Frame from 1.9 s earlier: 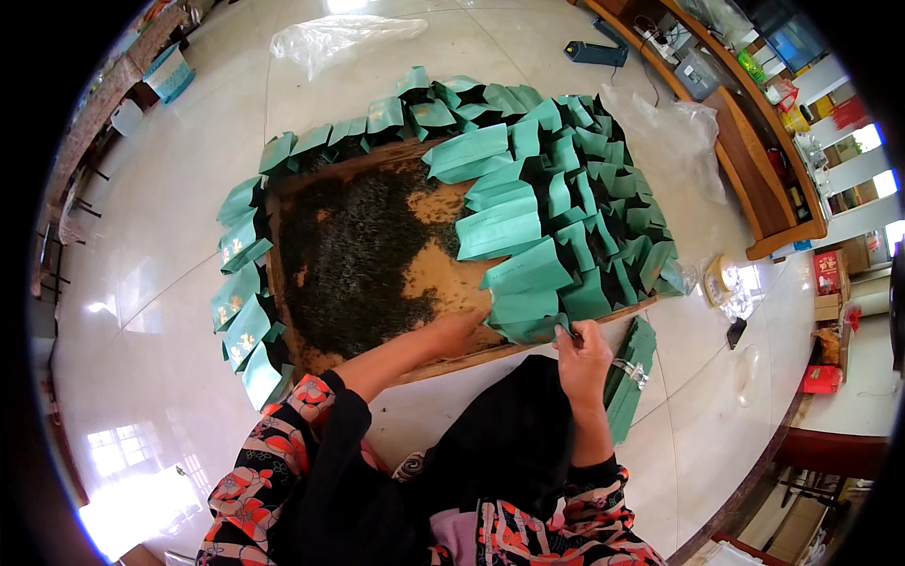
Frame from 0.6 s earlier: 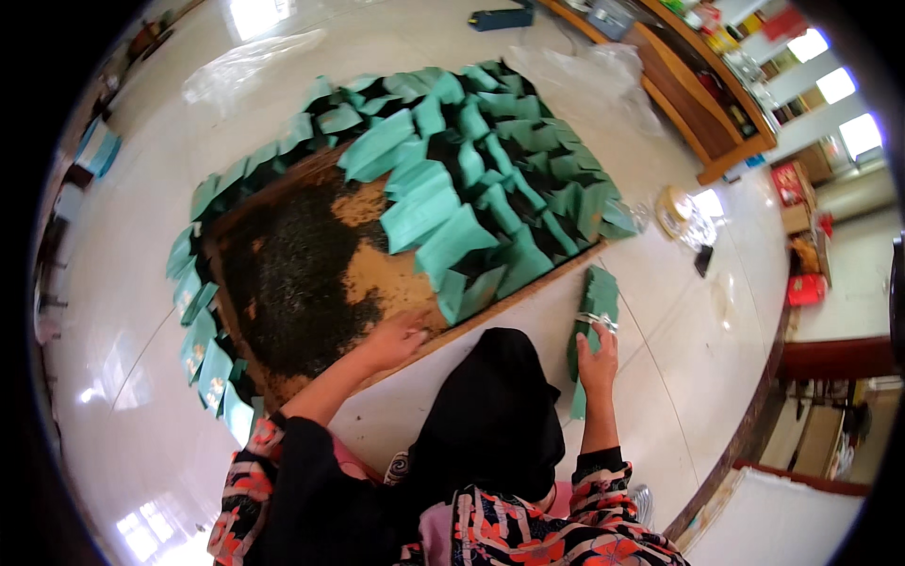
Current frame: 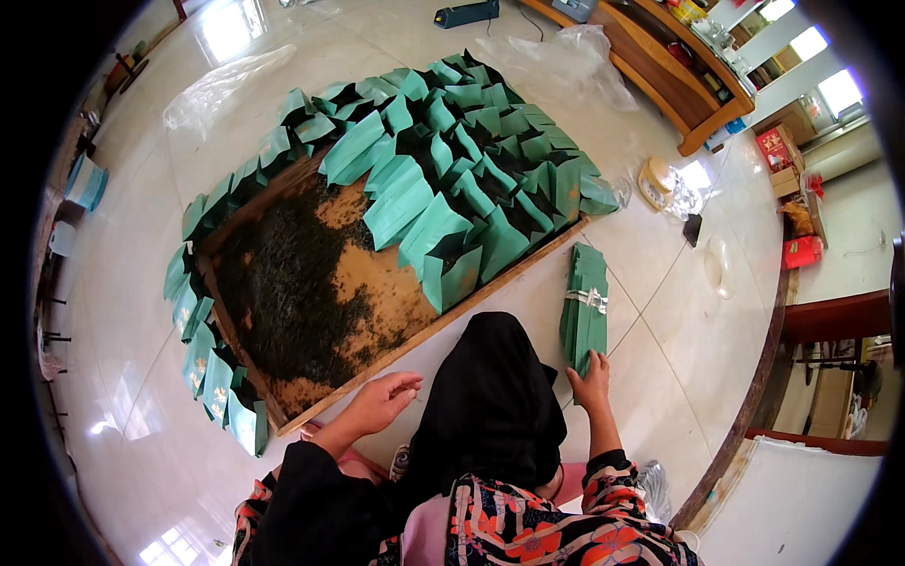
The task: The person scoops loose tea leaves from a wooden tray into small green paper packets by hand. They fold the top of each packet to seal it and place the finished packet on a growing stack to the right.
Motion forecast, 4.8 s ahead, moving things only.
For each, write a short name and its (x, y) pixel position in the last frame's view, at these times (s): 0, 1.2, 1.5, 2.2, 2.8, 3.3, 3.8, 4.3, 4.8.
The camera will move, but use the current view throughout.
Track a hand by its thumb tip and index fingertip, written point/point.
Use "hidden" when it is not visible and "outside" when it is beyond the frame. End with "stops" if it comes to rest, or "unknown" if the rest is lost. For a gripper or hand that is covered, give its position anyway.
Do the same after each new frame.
green paper packet: hidden hidden hidden (582, 327) (582, 342) (597, 351) (453, 364) (471, 431) (473, 439)
flat green paper packet: hidden hidden hidden hidden hidden hidden (456, 375) (469, 451) (482, 453)
left hand: (411, 395)/(418, 379) (411, 406)/(418, 391) (413, 410)/(421, 394) (409, 413)/(416, 398) (417, 416)/(424, 398) (422, 411)/(428, 402) (380, 357)/(405, 378) (446, 426)/(434, 427) (448, 430)/(430, 433)
right hand: (568, 371)/(593, 349) (569, 362)/(590, 349) (566, 362)/(583, 351) (567, 360)/(579, 358) (575, 379)/(587, 387) (607, 374)/(609, 373) (501, 380)/(502, 376) (493, 428)/(492, 386) (493, 445)/(494, 413)

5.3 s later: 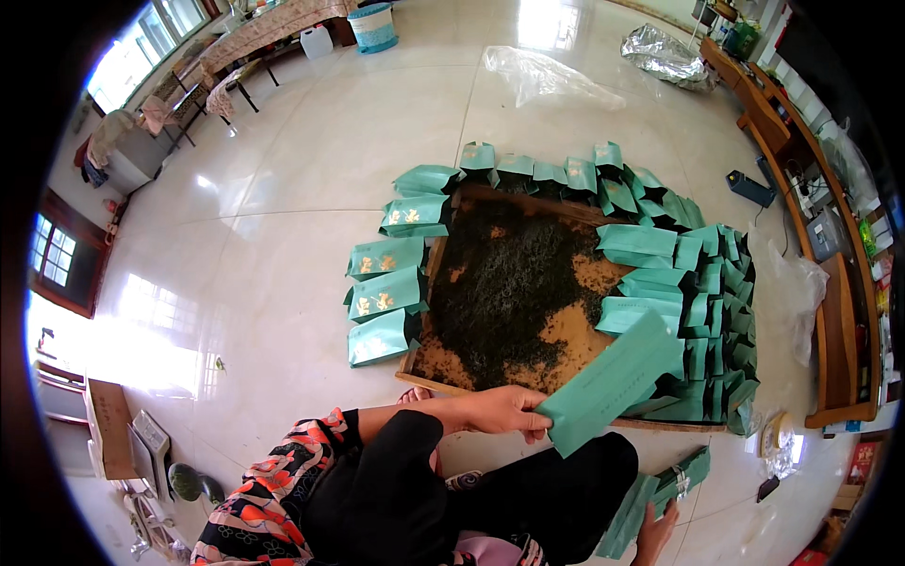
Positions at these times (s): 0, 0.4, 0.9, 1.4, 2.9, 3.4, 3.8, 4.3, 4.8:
green paper packet: (608, 385) (584, 345) (556, 346) (555, 312) (547, 398) (554, 401) (535, 423) (542, 457) (538, 438)
left hand: (552, 423)/(551, 430) (550, 391)/(531, 384) (525, 396)/(516, 380) (522, 362)/(555, 332) (530, 354)/(521, 361) (529, 347)/(528, 361) (515, 358)/(516, 354) (523, 390)/(528, 383) (508, 382)/(510, 381)
right hand: (656, 506)/(666, 501) (549, 424)/(589, 384) (572, 372)/(568, 364) (567, 373)/(551, 380) unknown

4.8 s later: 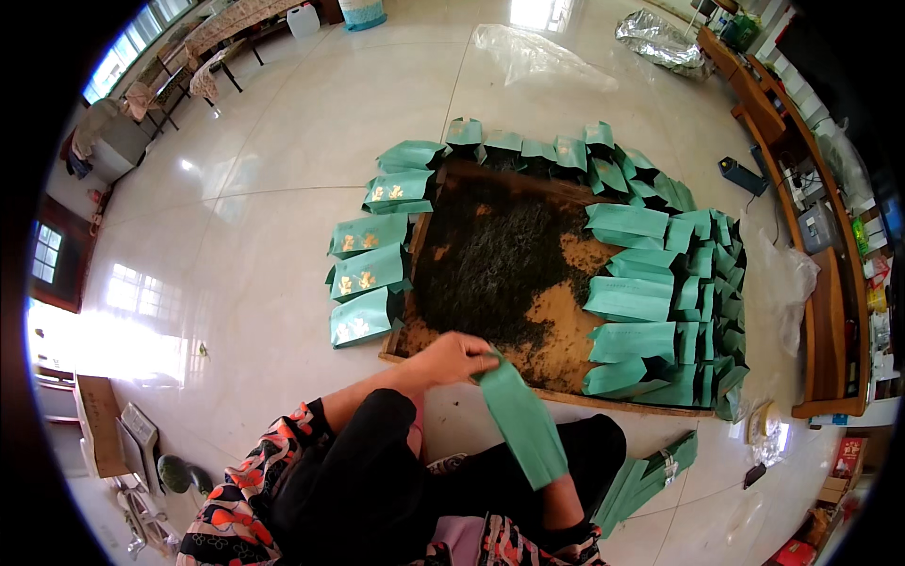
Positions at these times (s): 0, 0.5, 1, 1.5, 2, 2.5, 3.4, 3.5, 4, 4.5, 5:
green paper packet: (523, 420) (510, 368) (508, 272) (446, 207) (369, 152) (376, 167) (408, 207) (420, 227) (415, 169) (492, 217) (499, 212)
loose dark tea leaves: (492, 262) (492, 262) (492, 262) (492, 262) (492, 262) (492, 262) (492, 262) (492, 262) (492, 262) (492, 262) (512, 294)
left hand: (492, 363)/(494, 362) (478, 292)/(483, 303) (510, 373)/(506, 306) (396, 249)/(408, 256) (332, 225)/(353, 225) (335, 237)/(356, 236) (363, 277)/(365, 269) (367, 283)/(365, 272) (412, 249)/(427, 248) (461, 271)/(461, 262) (492, 265)/(493, 255)

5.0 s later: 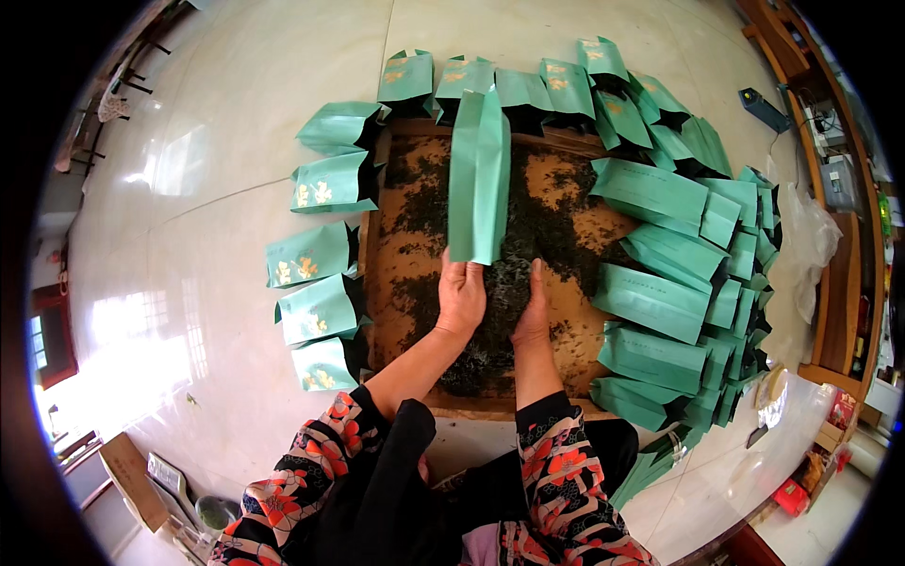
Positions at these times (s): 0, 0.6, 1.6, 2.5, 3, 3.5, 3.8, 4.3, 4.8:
green paper packet: (479, 177) (455, 269) (467, 309) (478, 302) (475, 304) (461, 308) (444, 304) (420, 311) (457, 331)
loose dark tea leaves: (506, 290) (522, 284) (542, 307) (554, 297) (541, 312) (495, 289) (495, 289) (479, 274) (536, 289)
left hand: (477, 255)/(476, 236) (394, 309)/(387, 297) (466, 282)/(449, 275) (497, 258)/(485, 260) (499, 257)/(489, 257) (481, 251)/(472, 250) (446, 245)/(440, 244) (428, 263)/(424, 264) (463, 297)/(458, 293)
right hand: (545, 263)/(524, 252) (553, 269)/(523, 246) (575, 284)/(548, 264) (597, 271)/(573, 246) (592, 261)/(564, 243) (578, 298)/(563, 279) (531, 345)/(506, 363) (524, 242)/(488, 221) (569, 252)/(548, 239)

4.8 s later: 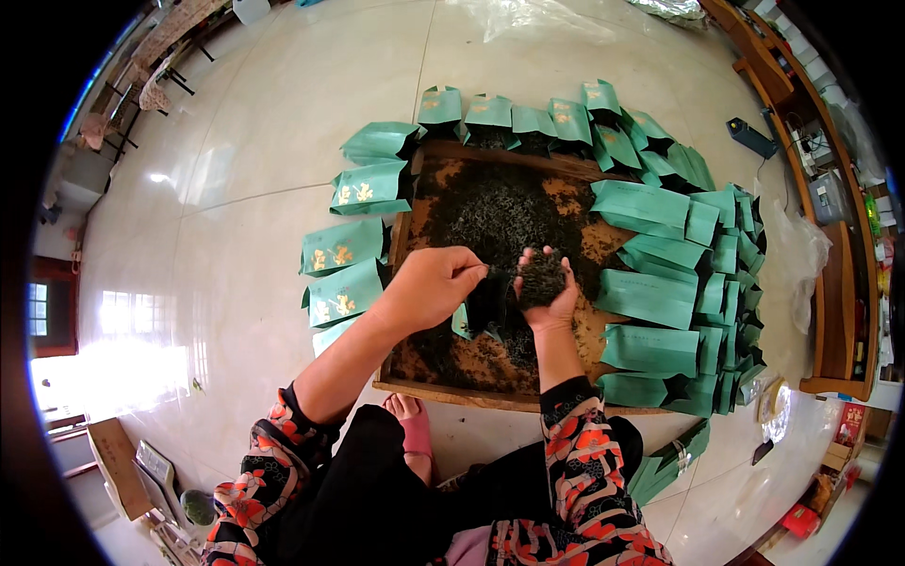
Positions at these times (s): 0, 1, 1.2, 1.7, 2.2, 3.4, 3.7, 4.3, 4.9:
green paper packet: (474, 304) (482, 307) (484, 311) (477, 321) (485, 321) (503, 324) (507, 323) (481, 322) (477, 327)
loose dark tea leaves: (540, 279) (492, 235) (492, 235) (491, 273) (548, 299) (550, 331) (558, 322) (487, 265) (487, 265)
left hand: (481, 272)/(475, 274) (477, 295)/(482, 278) (477, 319)/(481, 305) (471, 336)/(477, 321) (470, 317)/(477, 306) (520, 332)/(502, 292) (514, 323)/(492, 301) (462, 301)/(474, 293) (453, 297)/(473, 283)
right hand: (568, 261)/(550, 249) (557, 248)/(561, 238) (546, 225)/(575, 218) (493, 292)/(510, 260) (571, 264)/(558, 254) (569, 289)/(573, 254) (581, 280)/(570, 252) (535, 293)/(535, 285) (531, 303)/(530, 287)

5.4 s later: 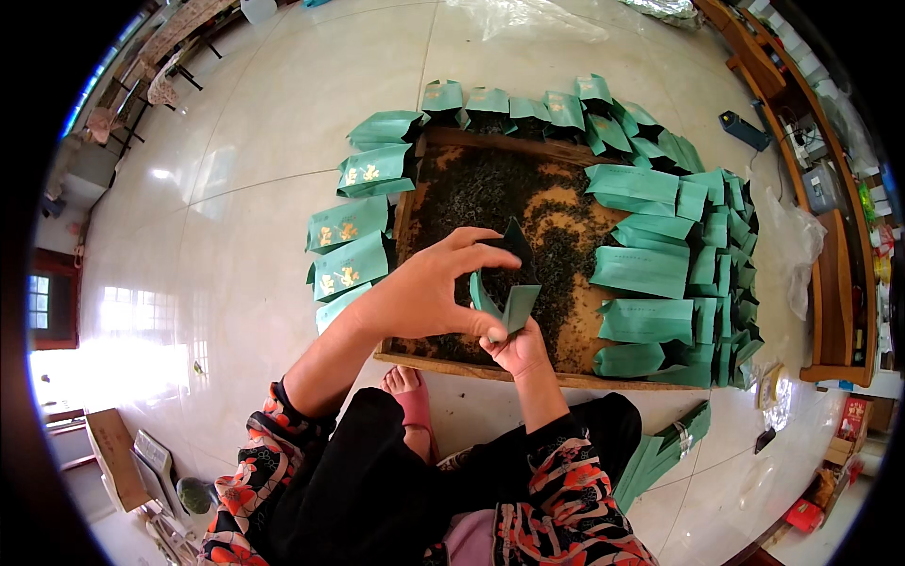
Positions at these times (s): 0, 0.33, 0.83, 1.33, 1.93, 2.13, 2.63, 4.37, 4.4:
green paper packet: (503, 287) (515, 285) (493, 284) (495, 318) (385, 254) (399, 269) (383, 286) (446, 287) (452, 286)
loose dark tea leaves: (481, 195) (481, 195) (481, 195) (481, 195) (481, 195) (481, 195) (481, 195) (503, 220) (504, 215)
left hand: (504, 320)/(510, 262) (514, 337)/(500, 208) (508, 343)/(487, 254) (490, 339)/(479, 263) (434, 300)/(427, 276) (433, 313)/(424, 287) (428, 322)/(430, 299) (447, 323)/(438, 283) (446, 325)/(436, 281)
right hand: (517, 299)/(490, 296) (518, 301)/(495, 294) (534, 287)/(500, 276) (535, 287)/(498, 273) (541, 306)/(546, 311) (531, 266)/(533, 263) (523, 262)/(543, 245) (512, 232)/(505, 236) (518, 233)/(507, 237)

